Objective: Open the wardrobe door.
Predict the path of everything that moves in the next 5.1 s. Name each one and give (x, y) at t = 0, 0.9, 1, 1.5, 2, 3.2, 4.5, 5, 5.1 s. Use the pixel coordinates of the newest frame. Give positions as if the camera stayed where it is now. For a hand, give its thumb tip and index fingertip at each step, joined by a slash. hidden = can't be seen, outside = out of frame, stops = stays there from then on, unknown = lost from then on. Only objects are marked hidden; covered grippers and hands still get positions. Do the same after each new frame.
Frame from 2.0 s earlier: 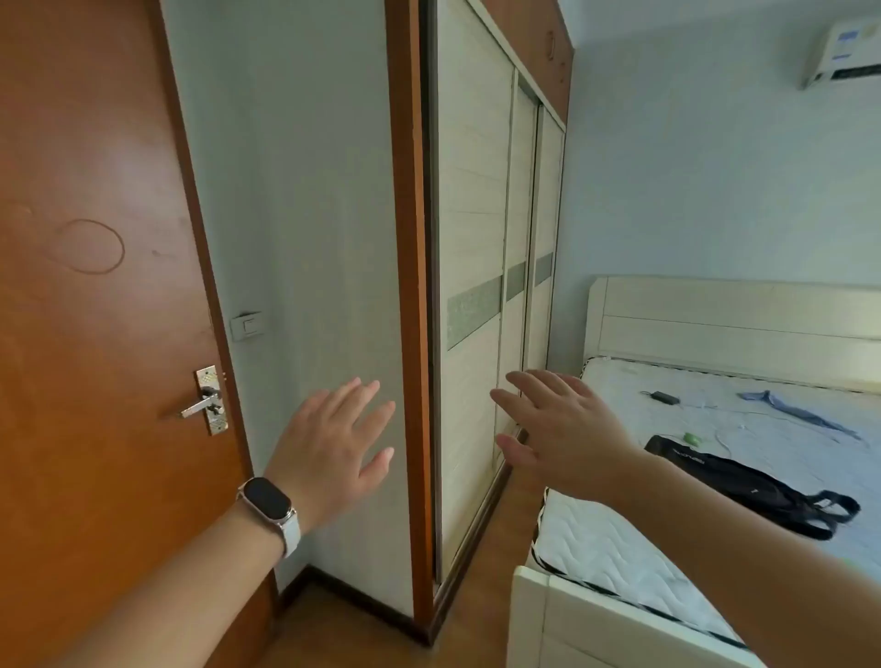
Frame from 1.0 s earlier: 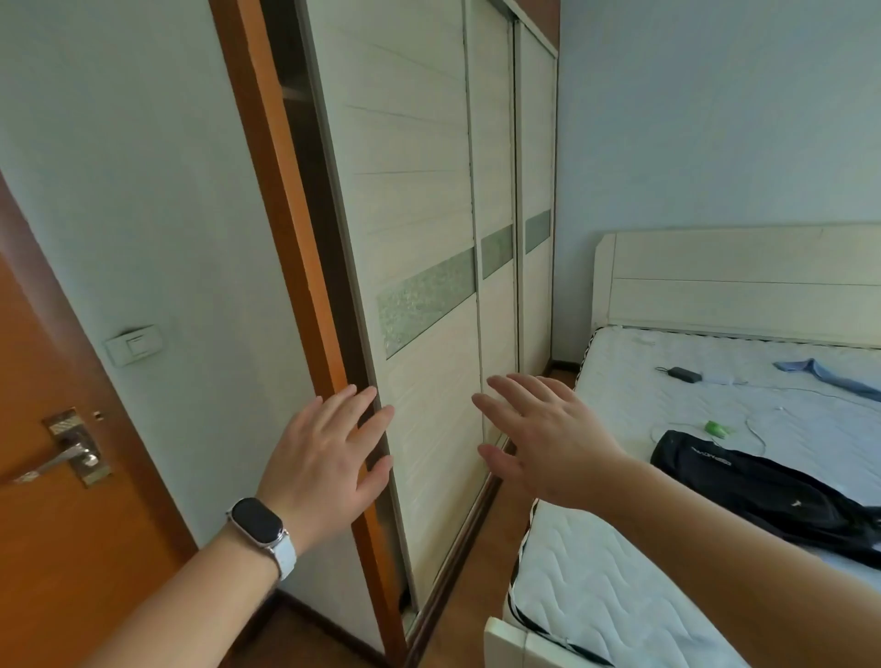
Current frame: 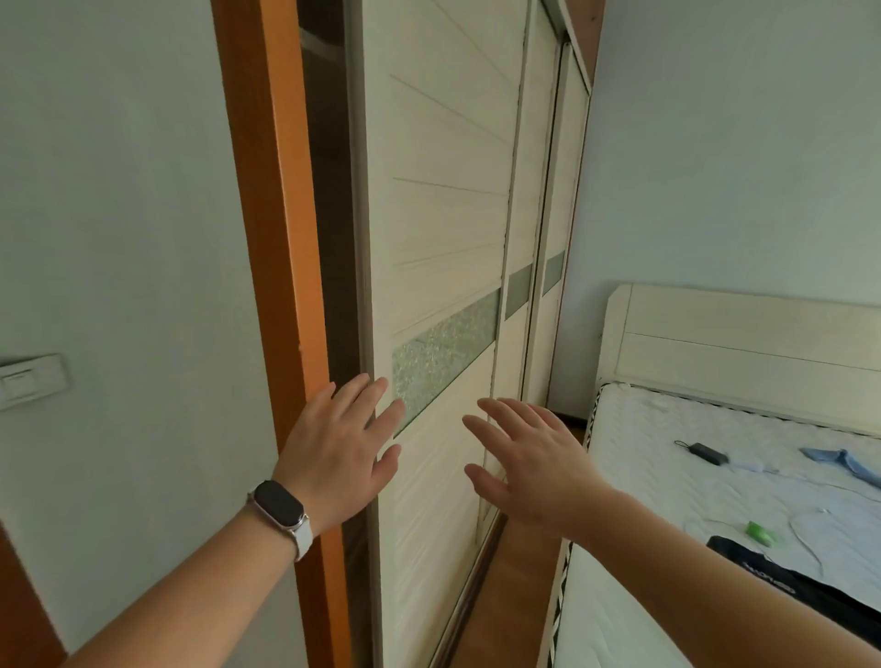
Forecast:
cream sliding wardrobe door with green band: (443, 337) (443, 337) (443, 337) (438, 323) (450, 319) (479, 302) (495, 293) (506, 287) (507, 287)
left hand: (399, 449)/(389, 415) (403, 358)/(386, 315) (397, 357)/(383, 314) (384, 362)/(383, 314) (402, 340)/(401, 312) (456, 311)/(456, 284) (478, 299)/(480, 277) (491, 292)/(493, 271) (493, 291)/(495, 270)
right hand: (467, 465)/(472, 422) (409, 339)/(413, 308) (401, 330)/(406, 300) (391, 320)/(397, 289) (406, 314)/(414, 283) (460, 290)/(466, 266) (481, 282)/(487, 263) (495, 275)/(500, 258) (496, 274)/(502, 257)

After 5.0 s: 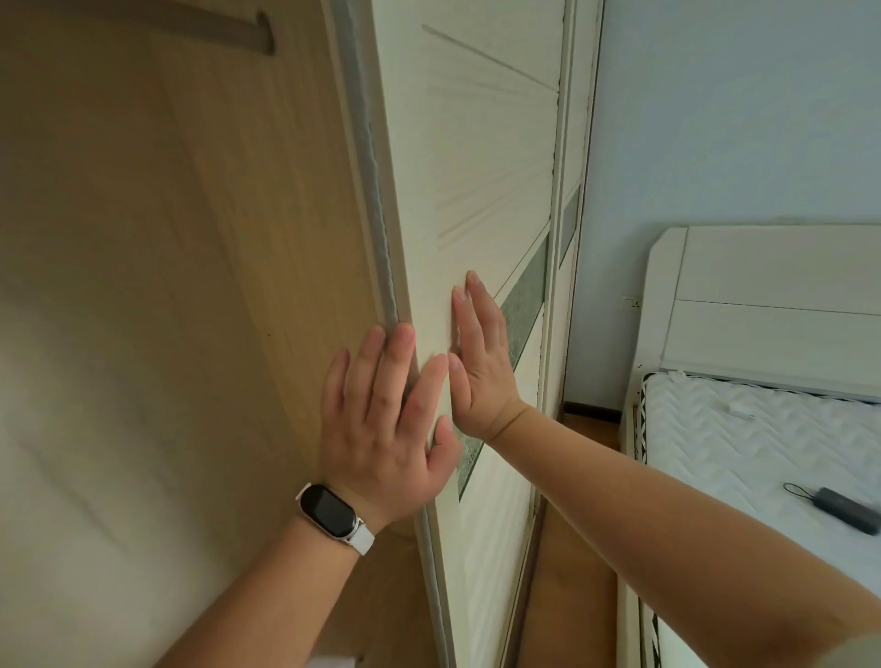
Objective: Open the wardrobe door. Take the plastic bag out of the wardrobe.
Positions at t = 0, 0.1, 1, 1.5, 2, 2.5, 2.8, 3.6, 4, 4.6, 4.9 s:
cream sliding wardrobe door with green band: (491, 317) (495, 312) (500, 341) (500, 341) (500, 341) hidden hidden hidden hidden hidden hidden
left hand: (442, 402)/(438, 344) (449, 389)/(446, 333) (427, 474)/(430, 411) outside outside outside outside outside outside outside outside
right hand: (451, 335)/(462, 274) (457, 326)/(469, 267) (470, 402)/(469, 352) outside/(334, 619) outside outside outside outside outside outside outside

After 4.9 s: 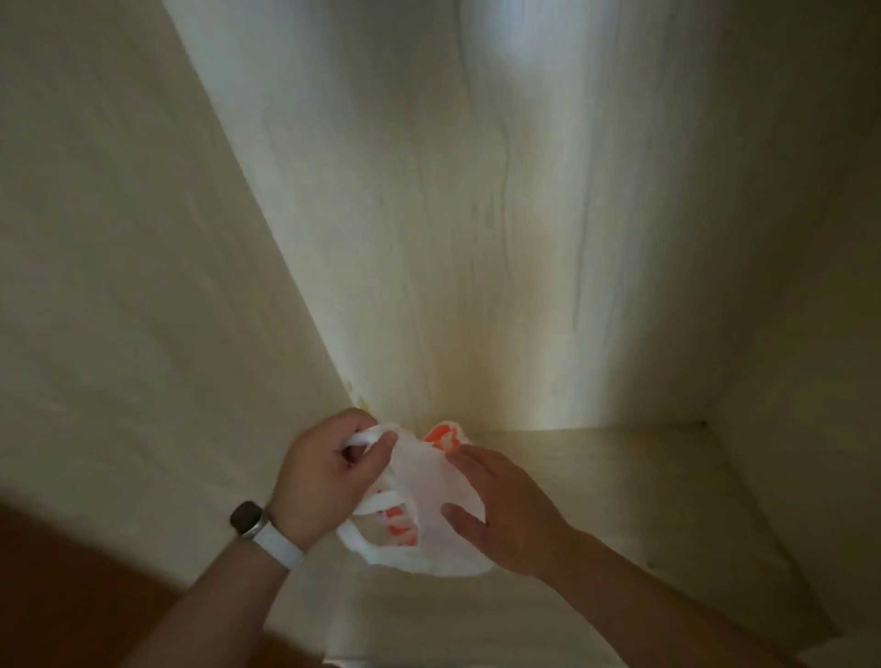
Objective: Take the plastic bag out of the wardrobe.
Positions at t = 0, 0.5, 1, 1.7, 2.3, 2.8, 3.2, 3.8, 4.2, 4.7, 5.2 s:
white plastic bag with red print: (424, 503) (446, 592) outside hidden hidden hidden hidden hidden hidden hidden hidden
left hand: (391, 435)/(369, 451) (343, 549)/(329, 576) outside unknown
right hand: (442, 505)/(448, 453) (421, 604)/(400, 507) outside outside unknown

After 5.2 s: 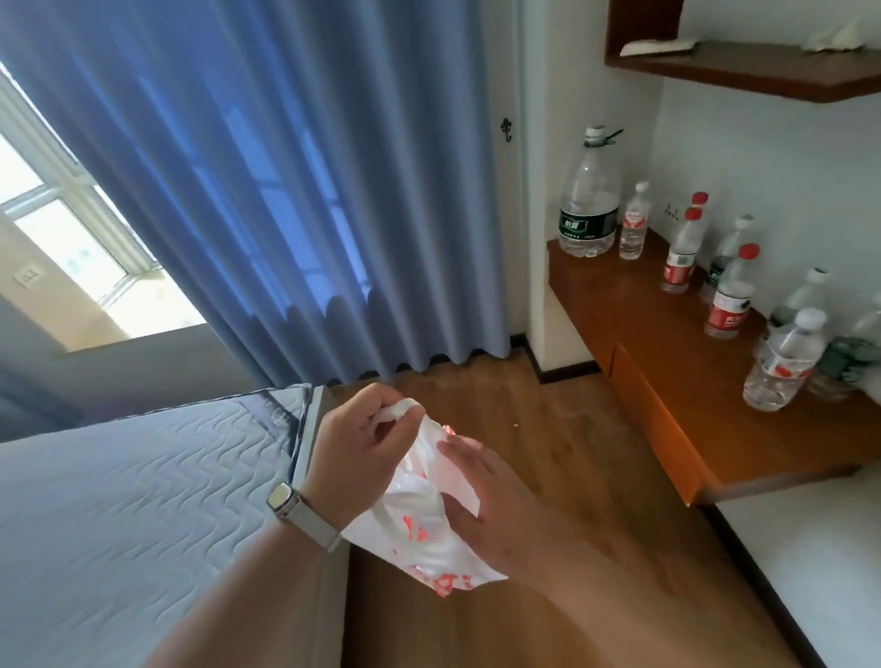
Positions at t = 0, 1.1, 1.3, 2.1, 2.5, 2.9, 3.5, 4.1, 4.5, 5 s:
white plastic bag with red print: (424, 516) (388, 269) (381, 261) (342, 213) (281, 226) (234, 219) (195, 218) (138, 243) (69, 260) (33, 270)
left hand: (418, 408)/(407, 423) (377, 231)/(371, 235) (374, 222)/(370, 226) (318, 192)/(314, 204) (257, 203)/(255, 207) (215, 202)/(214, 210) (161, 208)/(163, 212) (99, 233)/(102, 242) (37, 250)/(40, 253) (6, 264)/(8, 266)
right hand: (438, 492)/(439, 438) (385, 267)/(391, 257) (385, 259)/(386, 247) (336, 228)/(327, 221) (280, 232)/(271, 222) (237, 232)/(228, 227) (189, 239)/(174, 235) (133, 262)/(119, 264) (78, 278)/(63, 278) (43, 291)/(30, 292)

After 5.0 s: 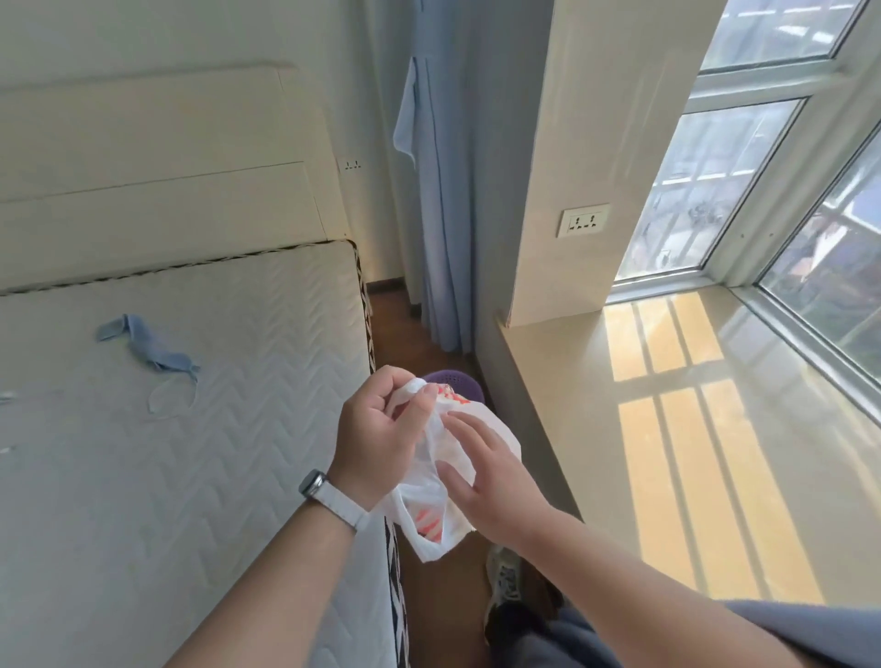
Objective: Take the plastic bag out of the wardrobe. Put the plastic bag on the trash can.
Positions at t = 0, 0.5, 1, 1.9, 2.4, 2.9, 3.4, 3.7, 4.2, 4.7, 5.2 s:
white plastic bag with red print: (440, 471) (457, 312) (453, 295) (440, 376) (438, 385) (436, 397) (438, 394) (438, 400) (439, 401) (440, 398) (447, 395)
left hand: (433, 384)/(424, 399) (440, 262)/(439, 268) (435, 273)/(434, 277) (415, 354)/(414, 359) (407, 357)/(405, 363) (412, 373)/(411, 377) (418, 373)/(418, 377) (419, 375)/(419, 378) (427, 377)/(427, 381) (434, 375)/(436, 379) (405, 360)/(404, 361)
right hand: (437, 463)/(439, 415) (457, 330)/(454, 316) (445, 310)/(449, 304) (427, 391)/(429, 379) (440, 387)/(443, 367) (437, 401)/(438, 387) (427, 378)/(428, 363) (439, 398)/(437, 390) (440, 396)/(439, 386) (448, 388)/(447, 392) (494, 388)/(494, 398)

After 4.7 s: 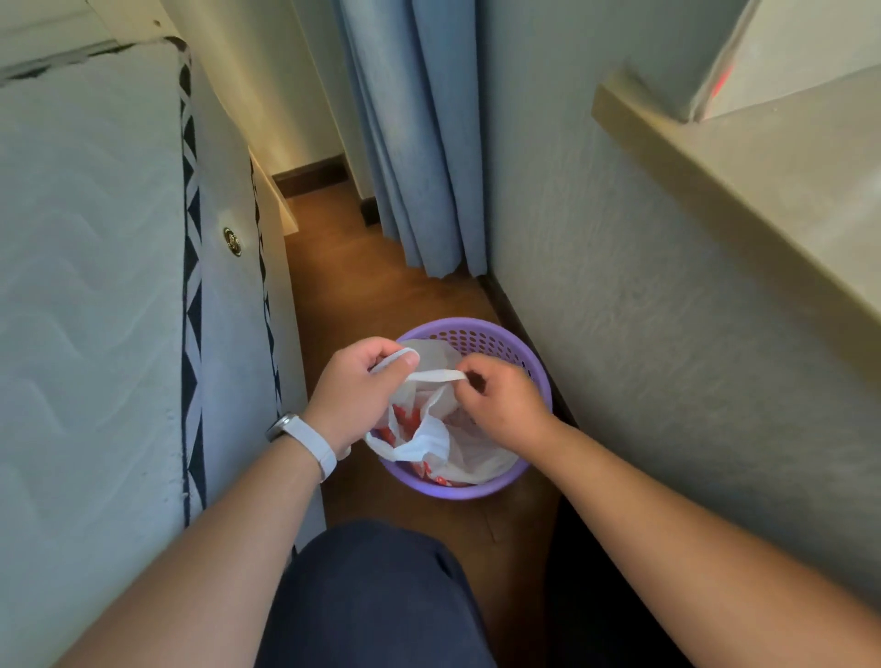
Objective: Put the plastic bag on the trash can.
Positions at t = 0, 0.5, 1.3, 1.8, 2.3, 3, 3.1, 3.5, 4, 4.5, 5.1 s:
white plastic bag with red print: (438, 416) (459, 402) (454, 428) (456, 429) (446, 418) (469, 409) (463, 406) (450, 385) (452, 382) (445, 389) (445, 416)
left hand: (410, 350)/(417, 361) (312, 316)/(315, 317) (413, 434)/(409, 438) (414, 367)/(411, 381) (390, 338)/(390, 356) (482, 412)/(482, 421) (462, 408)/(465, 401) (430, 366)/(413, 327) (411, 361)/(406, 337) (428, 420)/(427, 402) (408, 485)/(405, 457)
right hand: (457, 378)/(456, 389) (594, 362)/(595, 391) (589, 391)/(577, 397) (526, 400)/(542, 435) (462, 433)/(461, 384) (486, 401)/(485, 350) (485, 400)/(487, 341) (490, 384)/(500, 320) (499, 369)/(499, 343) (484, 429)/(483, 384) (551, 473)/(548, 480)

